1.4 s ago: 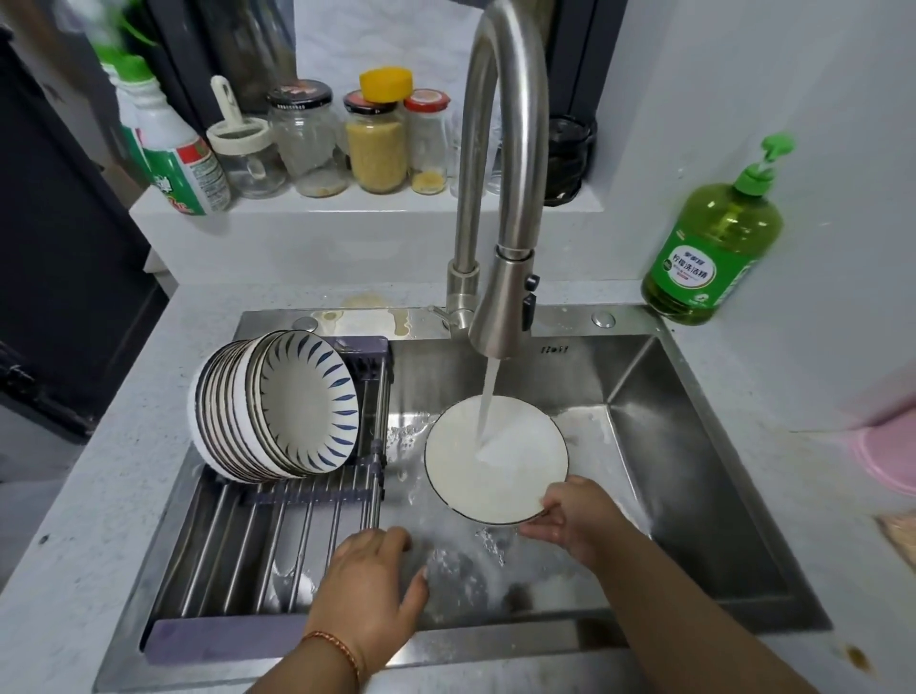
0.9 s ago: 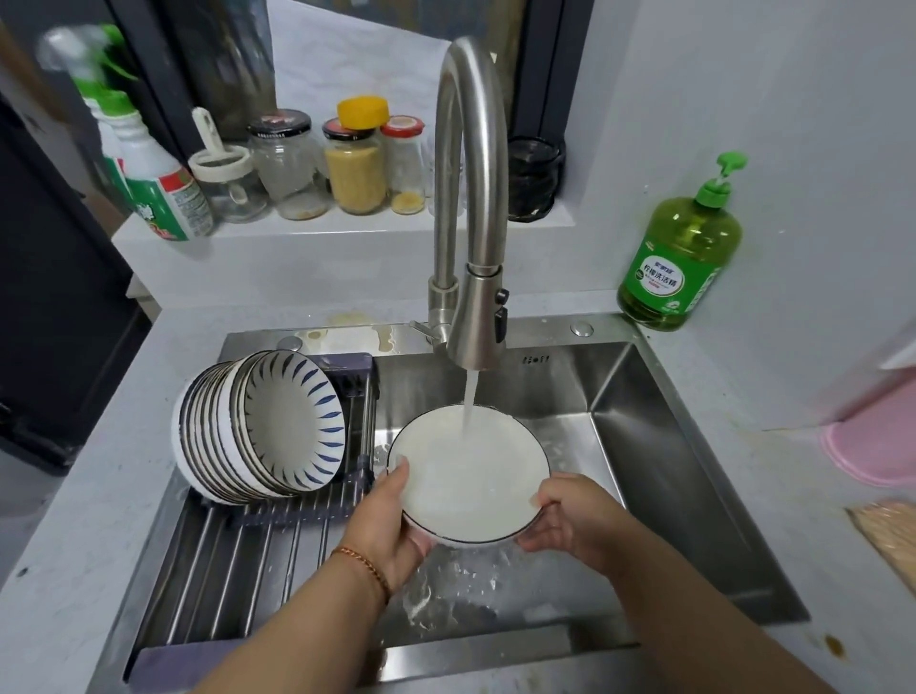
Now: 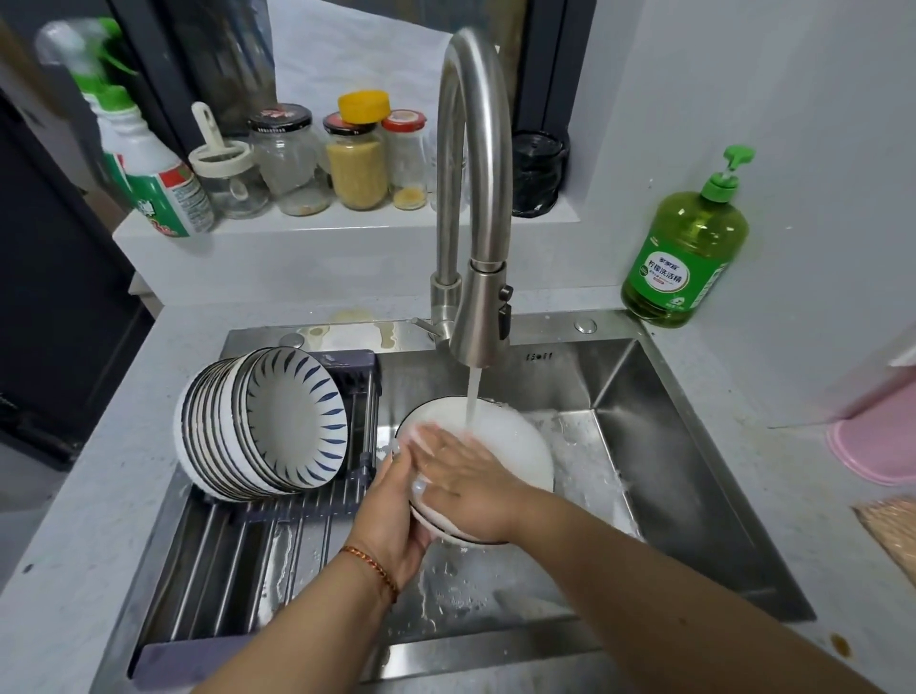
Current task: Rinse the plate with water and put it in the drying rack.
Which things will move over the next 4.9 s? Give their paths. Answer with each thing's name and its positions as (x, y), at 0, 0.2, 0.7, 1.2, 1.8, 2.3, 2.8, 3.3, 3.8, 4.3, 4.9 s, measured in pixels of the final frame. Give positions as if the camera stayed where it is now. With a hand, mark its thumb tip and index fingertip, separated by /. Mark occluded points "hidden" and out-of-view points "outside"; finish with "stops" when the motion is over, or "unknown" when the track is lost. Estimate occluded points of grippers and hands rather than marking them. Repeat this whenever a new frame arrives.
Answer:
white plate with dark rim: (478, 467) (470, 471) (465, 454) (524, 449) (494, 476) (479, 445) (481, 415) (448, 430) (457, 470) (449, 442) (528, 427)
left hand: (407, 438)/(443, 436) (403, 442)/(432, 435) (409, 420)/(425, 420) (489, 414)/(499, 420) (458, 396)/(465, 408) (430, 387)/(444, 392) (417, 403)/(437, 404) (438, 423)/(436, 410) (457, 469)/(447, 441) (428, 434)/(422, 400) (509, 418)/(480, 390)
right hand: (417, 480)/(406, 434) (440, 467)/(435, 418) (502, 532)/(489, 479) (536, 491)/(518, 470) (485, 476)/(495, 489) (514, 439)/(494, 427) (540, 408)/(515, 400) (510, 422)/(490, 417) (427, 370)/(406, 385) (485, 390)/(468, 408) (567, 401)/(545, 392)

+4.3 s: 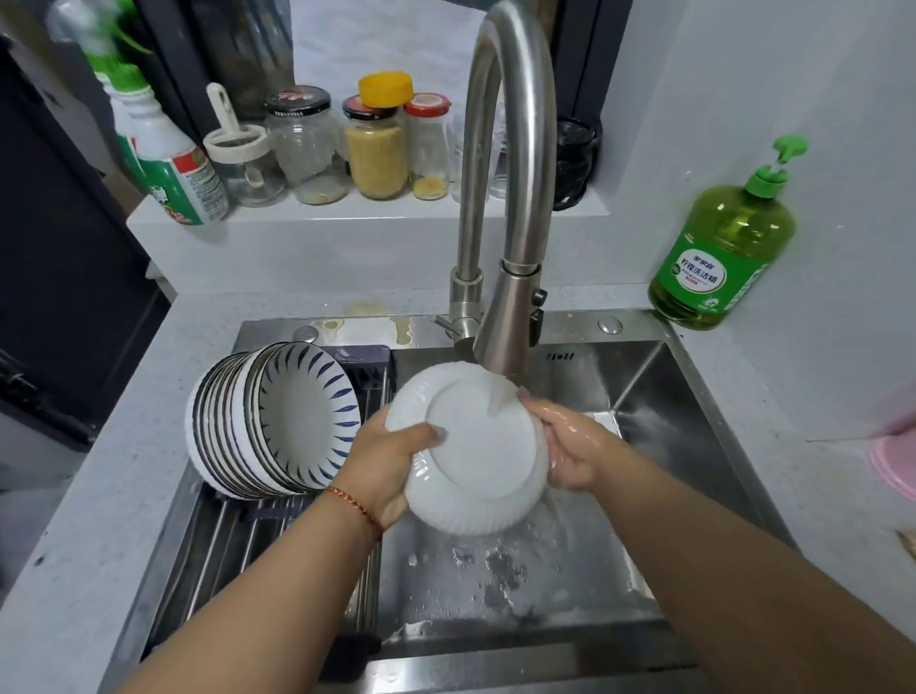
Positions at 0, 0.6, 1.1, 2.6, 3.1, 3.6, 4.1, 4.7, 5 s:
white plate with dark rim: (468, 448) (554, 433) (504, 440) (471, 492) (386, 457) (271, 406) (283, 414) (299, 401) (299, 401)
left hand: (446, 440)/(440, 403) (531, 424)/(500, 392) (457, 379)/(490, 390) (396, 411)/(424, 423) (256, 404)/(302, 381) (161, 358)/(234, 355) (174, 352)/(247, 357) (362, 445)/(349, 452) (439, 530)/(466, 510)
right hand: (507, 395)/(488, 412) (595, 410)/(570, 398) (477, 497)/(456, 454) (480, 506)/(490, 535) (395, 463)/(410, 482) (283, 410)/(313, 448) (270, 416)/(292, 454) (438, 508)/(437, 513) (550, 576)/(530, 495)

